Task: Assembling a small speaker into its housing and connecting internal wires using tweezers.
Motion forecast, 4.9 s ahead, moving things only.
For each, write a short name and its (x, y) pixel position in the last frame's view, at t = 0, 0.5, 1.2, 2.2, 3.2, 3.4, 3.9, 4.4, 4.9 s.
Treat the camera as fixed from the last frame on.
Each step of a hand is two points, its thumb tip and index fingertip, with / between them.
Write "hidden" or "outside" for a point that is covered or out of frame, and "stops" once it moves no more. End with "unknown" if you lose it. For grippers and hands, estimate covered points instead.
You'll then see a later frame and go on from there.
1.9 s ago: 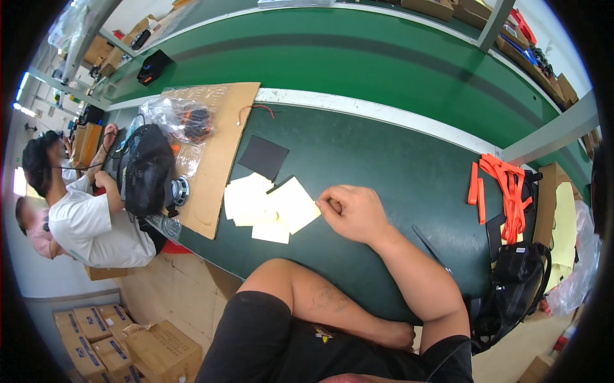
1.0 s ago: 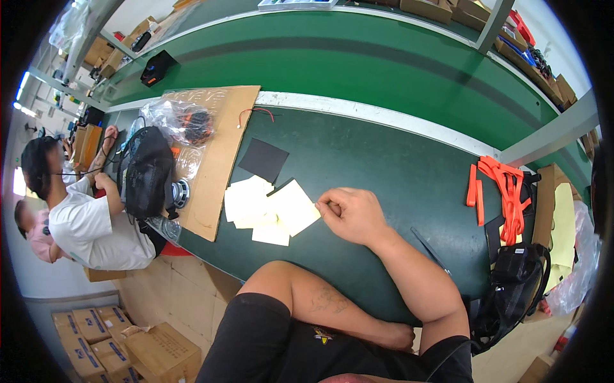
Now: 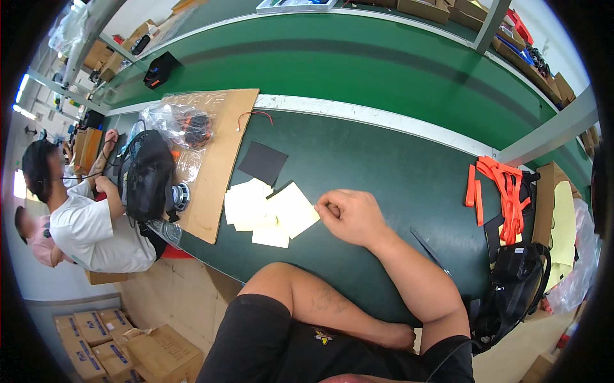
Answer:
stack of yellow-backed adhesive pads: (293, 210) (293, 210) (293, 210) (293, 210) (293, 210) (293, 210) (292, 206) (410, 158) (370, 204)
left hand: (406, 354)/(403, 349) (382, 342)/(390, 342) unknown
right hand: (322, 207)/(325, 208) (309, 205)/(315, 205) (313, 200)/(317, 203) (310, 205)/(315, 203) (322, 204)/(325, 204) (321, 209)/(324, 202) (307, 228)/(303, 209) (411, 175)/(416, 165) (372, 229)/(386, 199)

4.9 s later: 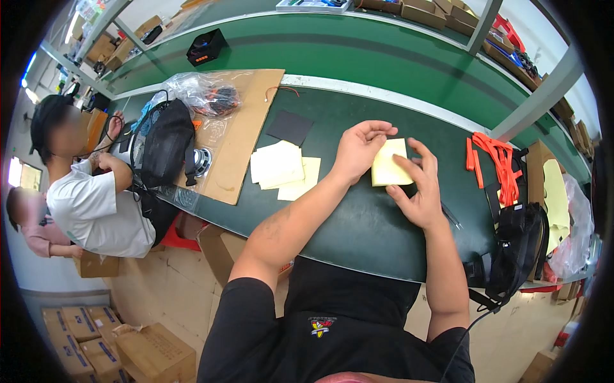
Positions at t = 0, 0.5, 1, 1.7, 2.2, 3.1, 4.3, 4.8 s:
stack of yellow-backed adhesive pads: (390, 163) (403, 174) (395, 170) (400, 171) (380, 165) (402, 169) (290, 139) (290, 139)
black speaker housing: (206, 48) (206, 48) (206, 48) (206, 48) (206, 48) (206, 48) (245, 35) (251, 40)
left hand: (386, 136)/(390, 125) (394, 161)/(399, 151) (386, 156)/(387, 151) (387, 155)/(381, 155) (369, 149)/(367, 147) (389, 160)/(393, 153) (254, 39)/(243, 35) (250, 34)/(245, 35)
right hand: (393, 183)/(405, 155) (408, 169)/(410, 164) (404, 167)/(404, 162) (405, 166)/(404, 163) (397, 163)/(397, 161) (407, 168)/(407, 161) (407, 175)/(409, 166) (405, 176)/(408, 170)

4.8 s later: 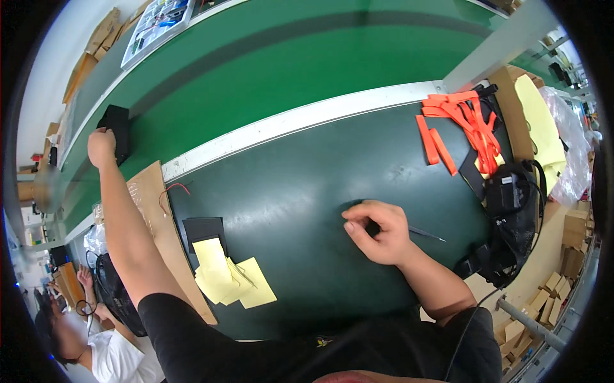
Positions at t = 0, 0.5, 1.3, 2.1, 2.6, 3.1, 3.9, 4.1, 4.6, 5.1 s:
black speaker housing: (114, 131) (325, 225) (374, 300) (381, 300) (355, 288) (351, 286) (360, 294) (372, 296) (371, 290) (372, 290)
black tweezers: (425, 234) (425, 234) (425, 234) (421, 217) (460, 202) (455, 135) (448, 239) (408, 250) (395, 254) (397, 251)
folded orange ribbon strap: (443, 151) (443, 151) (443, 151) (443, 151) (443, 151) (435, 137) (422, 235) (392, 241) (380, 250) (379, 250)
left hand: (107, 130)/(105, 131) (274, 267)/(287, 260) (321, 306)/(333, 296) (375, 273)/(380, 255) (320, 275)/(321, 256) (317, 265)/(318, 248) (334, 277)/(329, 256) (370, 276)/(365, 251) stops
right hand: (349, 224)/(349, 215) (426, 181)/(403, 161) (392, 309)/(405, 289) (424, 227)/(425, 215) (453, 205)/(449, 202) (450, 152)/(453, 151) (419, 240)/(419, 224) (401, 246)/(395, 238) (388, 250)/(386, 245) (388, 249)/(387, 246)

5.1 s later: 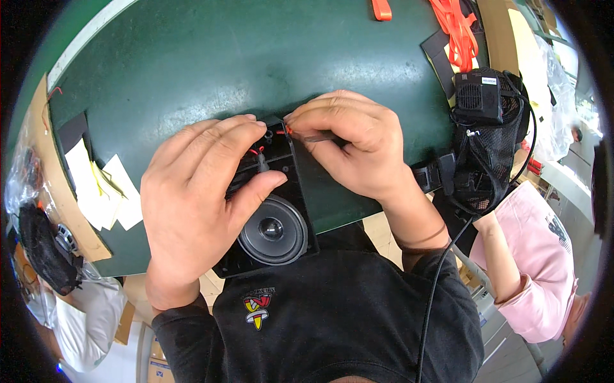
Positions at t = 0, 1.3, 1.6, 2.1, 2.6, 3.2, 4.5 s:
black tweezers: (319, 138) (311, 167) (321, 138) (307, 137) (318, 147) (320, 135) (365, 149)
folded orange ribbon strap: (287, 131) (282, 133) (303, 127) (293, 133) (285, 137) (316, 132) (281, 144)
right hand: (305, 134)/(301, 125) (308, 138)/(302, 124) (308, 133)/(305, 123) (307, 136)/(305, 128) (309, 136)/(304, 127) (355, 145)/(350, 130) (306, 152)/(308, 132)

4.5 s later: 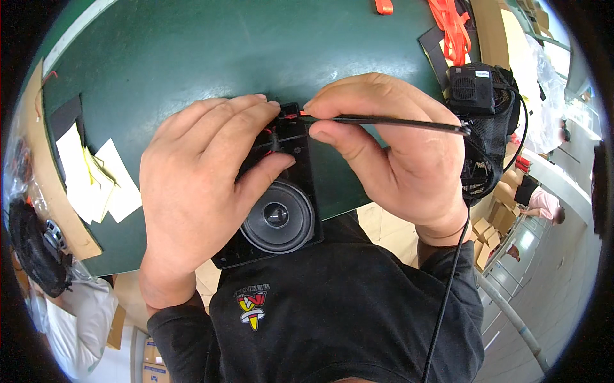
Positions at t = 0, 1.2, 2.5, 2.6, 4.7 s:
black tweezers: (384, 122) (347, 106) (391, 128) (392, 127) (378, 144)
folded orange ribbon strap: (303, 113) (308, 101) (311, 108) (312, 108) (319, 104)
right hand: (319, 129)/(323, 108) (368, 95)/(342, 94) (342, 124)/(339, 111) (340, 123)/(339, 111) (328, 136)/(337, 124)

